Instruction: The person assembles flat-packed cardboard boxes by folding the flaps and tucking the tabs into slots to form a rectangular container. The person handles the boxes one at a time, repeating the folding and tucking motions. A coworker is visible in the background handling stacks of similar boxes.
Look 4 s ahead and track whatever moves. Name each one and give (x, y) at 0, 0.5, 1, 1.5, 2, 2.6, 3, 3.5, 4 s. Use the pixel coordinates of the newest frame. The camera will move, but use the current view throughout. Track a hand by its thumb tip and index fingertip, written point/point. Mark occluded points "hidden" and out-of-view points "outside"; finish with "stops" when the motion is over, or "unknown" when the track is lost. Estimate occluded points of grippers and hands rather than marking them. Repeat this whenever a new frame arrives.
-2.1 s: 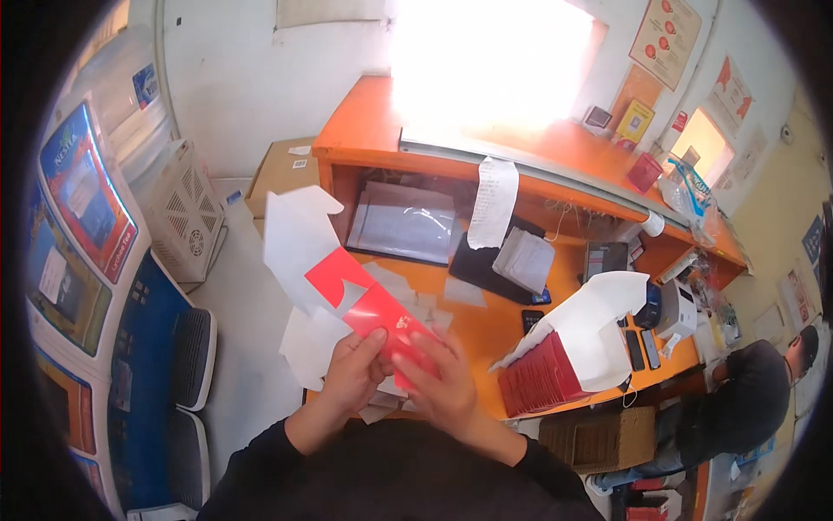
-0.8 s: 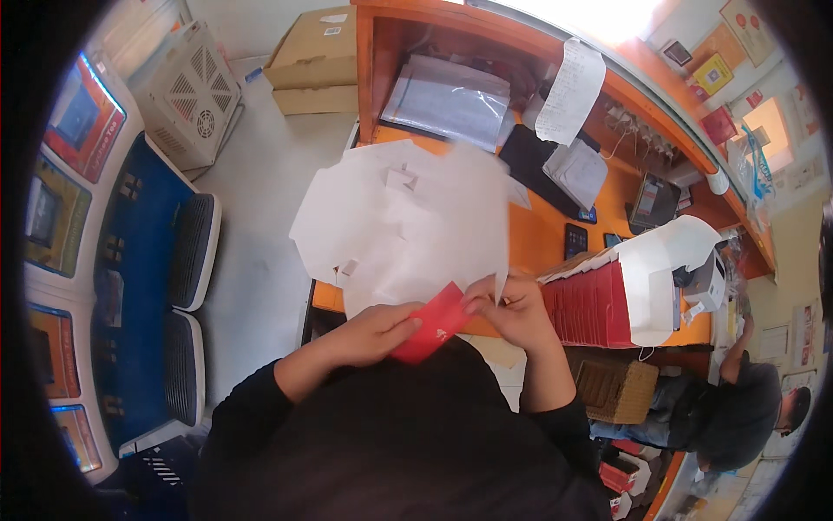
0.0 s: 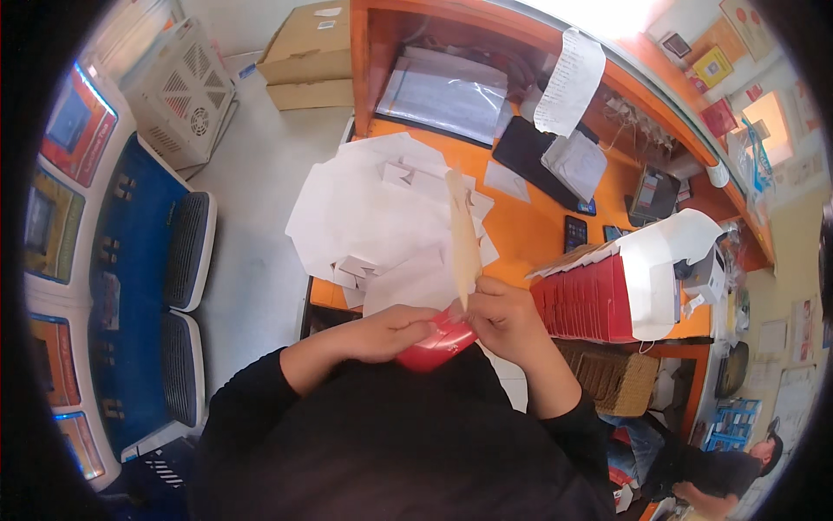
red and white cardboard food box: (436, 287) (441, 290) (424, 288) (436, 258) (444, 257) (450, 309) (452, 314) (441, 288) (447, 271)
left hand: (430, 327)/(444, 329) (437, 333)/(452, 337) (438, 334)/(448, 323) (459, 313)/(474, 289) (458, 315)/(469, 279) (391, 286)/(392, 280) (405, 272)/(385, 281) (410, 277)/(394, 288) (391, 243)/(399, 234)
right hand: (469, 314)/(459, 312) (470, 338)/(459, 334) (468, 315)/(458, 284) (461, 294)/(499, 255) (472, 310)/(494, 262) (486, 334)/(508, 280) (495, 322)/(507, 285) (476, 292)/(484, 269) (532, 270)/(510, 261)

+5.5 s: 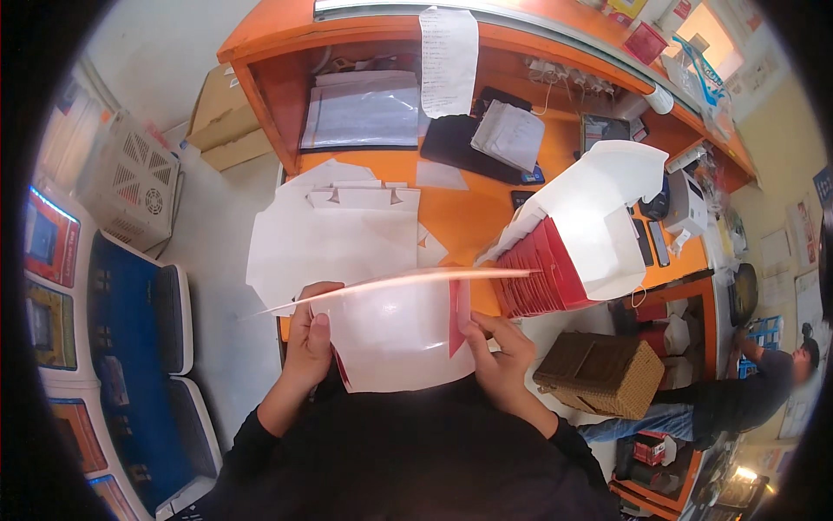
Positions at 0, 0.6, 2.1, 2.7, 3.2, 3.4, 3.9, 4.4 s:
red and white cardboard food box: (394, 326) (394, 321) (660, 219) (608, 212) (607, 219) (606, 216) (606, 218) (580, 224)
left hand: (324, 311)/(337, 291) (337, 326)/(332, 295) (569, 322)/(573, 239) (562, 306)/(562, 292) (553, 308)/(560, 301) (549, 308)/(557, 302) (540, 309)/(536, 303) (532, 301)/(535, 305)
right hand: (464, 327)/(473, 306) (456, 313)/(462, 295) (631, 308)/(631, 277) (585, 266)/(592, 261) (568, 271)/(571, 273) (556, 265)/(562, 277) (570, 253)/(578, 239) (617, 219)/(609, 229)

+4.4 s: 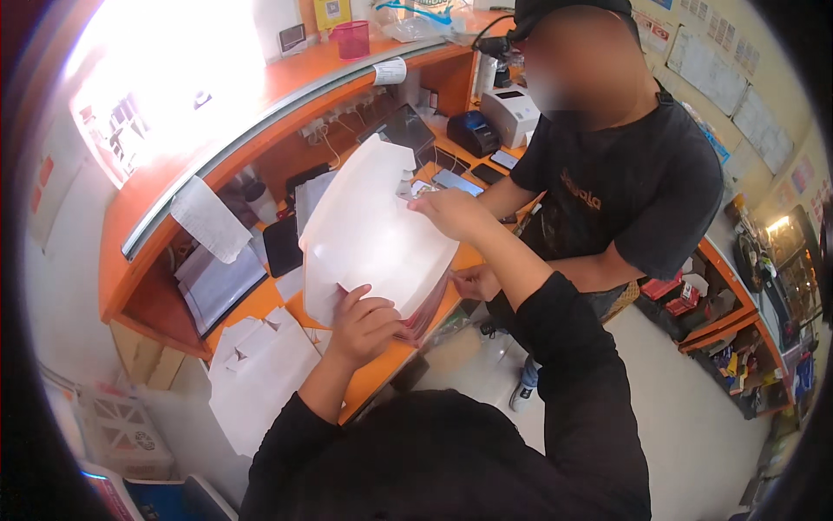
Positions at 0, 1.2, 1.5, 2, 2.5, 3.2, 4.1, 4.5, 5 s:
red and white cardboard food box: (377, 241) (358, 245) (358, 245) hidden hidden hidden hidden hidden hidden
left hand: (393, 326)/(397, 327) (388, 357)/(347, 315) (364, 382)/(331, 356) (306, 434)/(300, 418) (305, 421)/(303, 413) (307, 419)/(306, 417) (269, 397)/(274, 398) (283, 411)/(290, 410) (300, 415)/(305, 409)
right hand: (415, 202)/(425, 211) (375, 495)/(366, 485) (332, 498)/(346, 487) (324, 413)/(319, 403) (327, 403)/(326, 400) (322, 407)/(329, 403) (296, 391)/(283, 368) (315, 382)/(310, 379) (316, 372)/(307, 376)

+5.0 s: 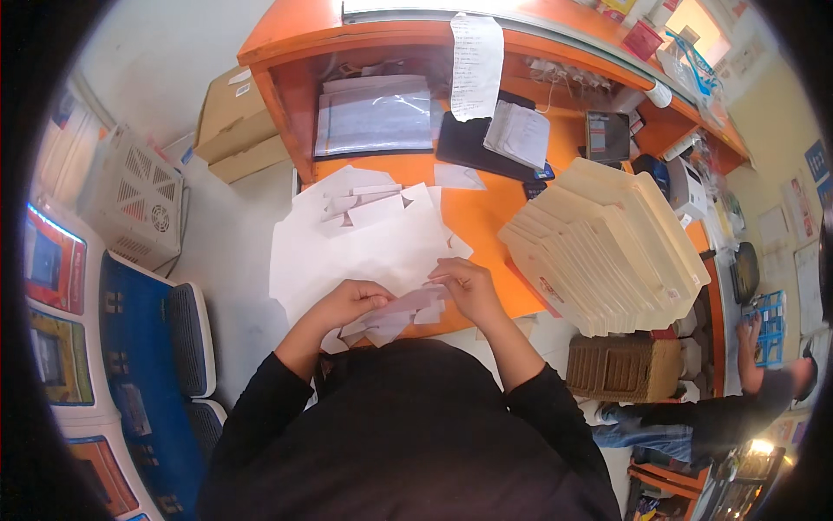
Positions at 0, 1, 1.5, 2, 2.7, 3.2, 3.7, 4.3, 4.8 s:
red and white cardboard food box: (371, 260) (376, 264) (373, 263) (369, 268) (372, 275) (371, 273) (372, 274) (375, 277) (379, 279)
left hand: (385, 304)/(391, 299) (374, 296)/(383, 298) (372, 294)/(379, 300) (396, 319)/(395, 313) (394, 338)/(397, 323) (396, 333)/(396, 324) (396, 314)/(397, 312) (393, 311)/(390, 313) (380, 311)/(378, 309)
right hand: (445, 276)/(434, 274) (444, 284)/(432, 280) (443, 281)/(432, 277) (445, 275)/(448, 268) (418, 333)/(409, 320) (419, 334)/(417, 326) (420, 338)/(413, 321) (405, 310)/(408, 310) (403, 316)/(405, 315)

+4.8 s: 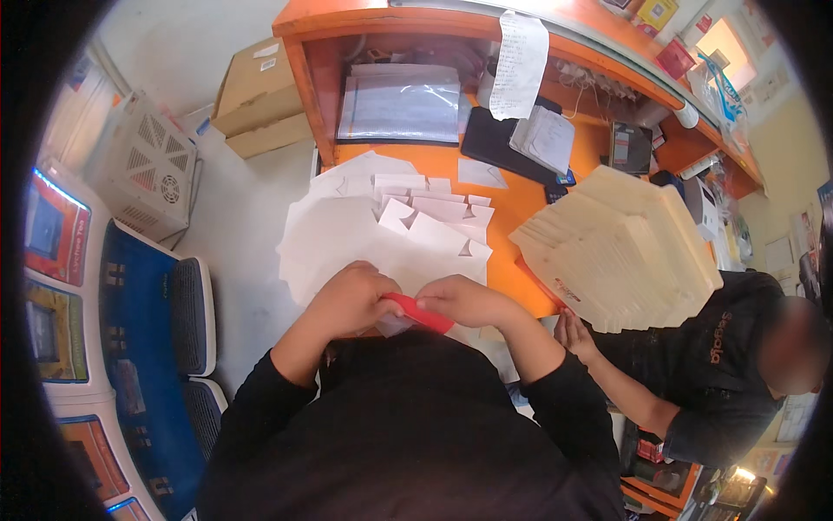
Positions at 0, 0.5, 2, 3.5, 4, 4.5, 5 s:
red and white cardboard food box: (397, 271) (428, 251) (396, 227) (430, 261) (492, 327) (500, 335) (550, 294)
left hand: (395, 303)/(392, 302) (386, 260)/(392, 262) (431, 290)/(450, 280) (456, 330)/(464, 315) (385, 272)/(381, 264) (417, 307)/(410, 295) (421, 361)/(412, 239)
right hand: (418, 310)/(419, 309) (459, 275)/(469, 265) (437, 314)/(454, 266) (457, 297)/(481, 272) (485, 354)/(514, 291) (502, 347)/(522, 311) (533, 414)/(543, 304)

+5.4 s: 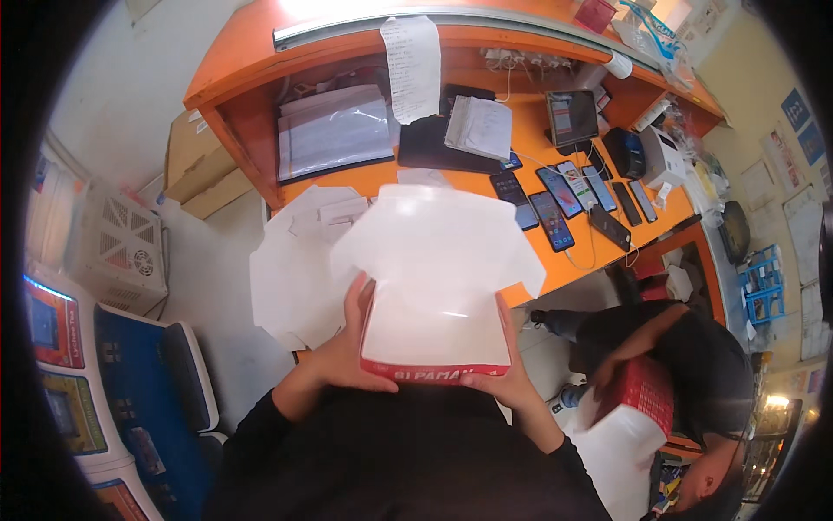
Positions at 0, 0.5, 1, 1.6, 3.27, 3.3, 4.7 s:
red and white cardboard food box: (436, 300) (441, 315) (564, 218) (570, 239) stops
red and white cardboard food box: (297, 274) (297, 274) (373, 276) (376, 279) (284, 244) (297, 234) (417, 312)
left hand: (397, 384)/(361, 276) (392, 385)/(353, 286) (371, 345)/(374, 323) (384, 306)/(384, 311) (371, 296)/(389, 295) (373, 299)/(392, 298) (403, 354)/(412, 350)
right hand: (464, 387)/(497, 297) (460, 390)/(499, 317) (499, 271)/(548, 255) (456, 309)/(460, 294) (391, 314)/(387, 271) (391, 317)/(386, 273) (413, 361)/(413, 342)

